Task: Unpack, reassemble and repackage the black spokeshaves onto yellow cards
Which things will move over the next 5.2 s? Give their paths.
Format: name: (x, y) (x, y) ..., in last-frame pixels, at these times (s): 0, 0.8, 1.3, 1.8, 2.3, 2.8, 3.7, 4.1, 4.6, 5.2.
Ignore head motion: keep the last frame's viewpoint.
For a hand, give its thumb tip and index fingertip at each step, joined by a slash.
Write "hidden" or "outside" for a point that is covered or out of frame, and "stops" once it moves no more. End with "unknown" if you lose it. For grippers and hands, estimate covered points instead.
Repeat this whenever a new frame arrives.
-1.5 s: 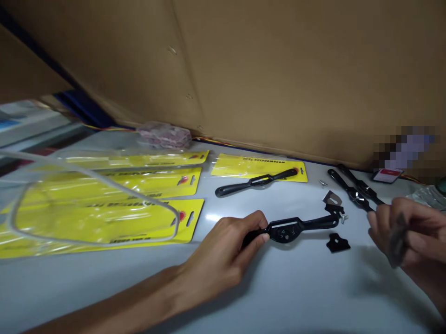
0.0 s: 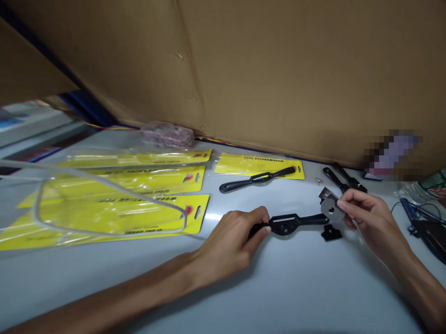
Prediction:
black spokeshave body: (284, 224) (292, 243) (290, 238) stops
slotted steel blade: (332, 211) (292, 222) (290, 235) (293, 239) (290, 236) (290, 237) (292, 240) (291, 242) hidden hidden
black cap plate: (331, 233) (331, 233) (331, 233) (331, 233) (331, 233) (331, 233) (335, 213) (299, 230) (292, 239) (292, 236)
left hand: (268, 226)/(263, 235) (271, 242)/(270, 248) (272, 237)/(274, 235) (247, 252)/(289, 246) (254, 245)/(289, 245) (259, 243)/(292, 245) (248, 250)/(290, 240) (254, 243)/(289, 230) (257, 244)/(285, 241) (254, 252)/(293, 241)
right hand: (337, 201)/(344, 211) (288, 219)/(300, 219) (288, 230)/(294, 233) (297, 225)/(295, 237) (350, 204)/(344, 204) (346, 207)/(338, 208) (335, 209)/(333, 206) (307, 228)/(310, 234) (297, 229)/(298, 237) (301, 245)/(290, 222)

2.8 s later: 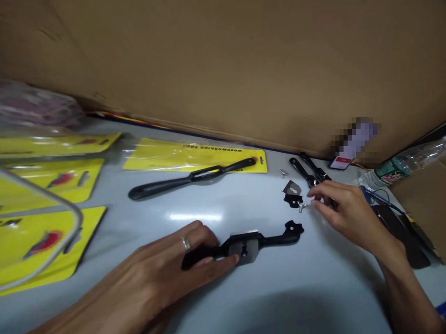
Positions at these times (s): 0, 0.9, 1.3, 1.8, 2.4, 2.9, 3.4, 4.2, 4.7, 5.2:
slotted steel blade: (244, 249) (246, 252) (243, 256) hidden hidden hidden hidden (245, 233) hidden hidden
black cap plate: (294, 228) (298, 213) (253, 240) (244, 252) (247, 247) (247, 248) (246, 250) (246, 247) stops
left hand: (197, 265)/(244, 259) (181, 278)/(242, 253) (189, 267)/(241, 242) (192, 269)/(235, 257) (190, 279)/(247, 252) (188, 275)/(248, 253) (195, 272)/(247, 255) (196, 273)/(246, 254) unknown
right hand: (312, 202)/(304, 203) (298, 208)/(297, 204) (264, 236)/(267, 243) (252, 237)/(253, 248) (258, 256)/(242, 230) (257, 256)/(241, 236) (268, 247)/(241, 239) (294, 215)/(281, 203) (304, 205)/(301, 203) (310, 204)/(301, 199)

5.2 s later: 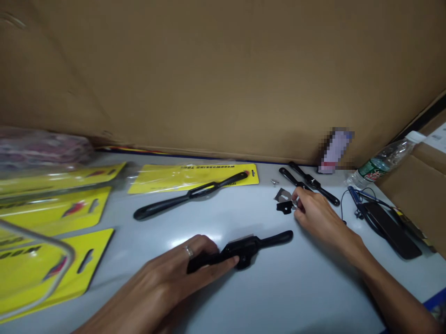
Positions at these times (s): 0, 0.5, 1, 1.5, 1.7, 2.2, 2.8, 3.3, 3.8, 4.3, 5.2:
silver thumb screw: (296, 204) (262, 233) (239, 249) (222, 266) (222, 265) (218, 267) (227, 263) (239, 256) stops
right hand: (301, 208)/(292, 203) (263, 234)/(261, 236) (251, 244)/(252, 245) (246, 254)/(238, 267) (245, 255)/(231, 259) (250, 261)/(231, 266) (249, 256)/(246, 265) (255, 247)/(279, 275) (254, 247)/(254, 268) (251, 250)/(235, 251) (248, 260)/(254, 275)

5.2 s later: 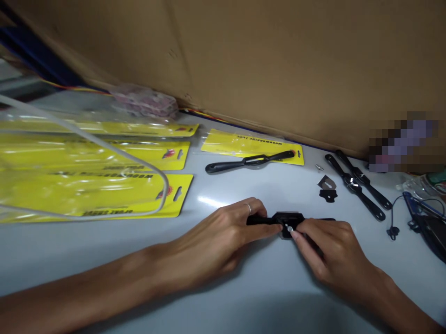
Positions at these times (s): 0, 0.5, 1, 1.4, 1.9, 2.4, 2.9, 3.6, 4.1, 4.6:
black spokeshave body: (287, 222) (287, 221) (288, 222) (288, 221) (289, 221) (289, 222) (287, 221) (289, 229) (285, 229) (281, 233)
slotted steel blade: hidden hidden (288, 215) (289, 215) (289, 214) hidden hidden (290, 221) (286, 221) (282, 224)
black cap plate: (287, 225) (287, 224) (288, 226) (288, 224) (288, 226) (290, 226) (287, 224) (289, 234) (285, 232) (281, 236)
silver thumb screw: (289, 228) (289, 230) (290, 229) (288, 231) (291, 230) (290, 229) (287, 230) (289, 237) (285, 238) (281, 242)
left hand: (237, 240)/(283, 232) (235, 240)/(285, 231) (234, 243)/(284, 232) (237, 240)/(285, 231) (237, 240)/(286, 231) (239, 239)/(286, 232) (236, 241)/(284, 231) (245, 230)/(285, 226) (271, 236)/(263, 226) (274, 240)/(250, 238)
right hand: (294, 234)/(295, 249) (297, 236)/(296, 234) (299, 230)/(295, 233) (292, 232)/(296, 241) (304, 236)/(290, 223) (298, 235)/(296, 244) (298, 236)/(286, 230) (299, 241)/(302, 232) (300, 232)/(305, 237) (300, 235)/(302, 240)

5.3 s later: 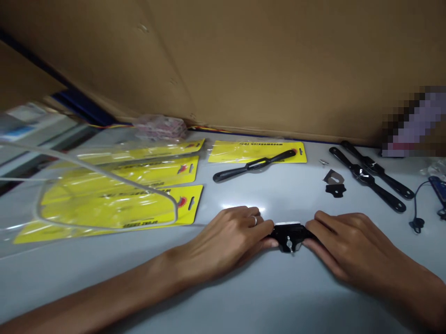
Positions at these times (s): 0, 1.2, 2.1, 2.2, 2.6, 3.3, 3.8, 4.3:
left hand: (280, 239)/(261, 241) (282, 255)/(259, 241) (279, 245)/(261, 239) stops

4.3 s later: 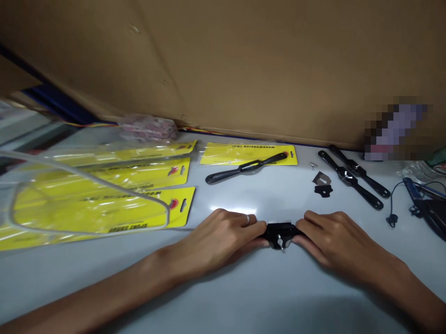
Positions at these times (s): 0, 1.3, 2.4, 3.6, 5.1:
right hand: (294, 235)/(299, 236) (297, 238)/(299, 238) (301, 235)/(302, 240) (316, 235)/(304, 245) (280, 226)/(285, 235)

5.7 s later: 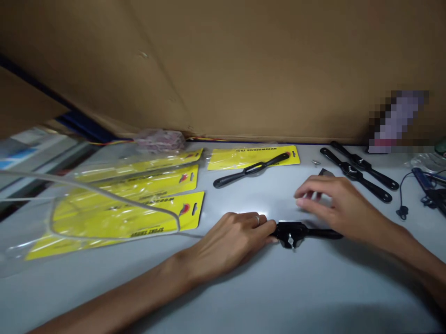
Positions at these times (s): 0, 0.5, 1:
right hand: (297, 206)/(297, 216) (306, 234)/(303, 232) (317, 231)/(313, 240)

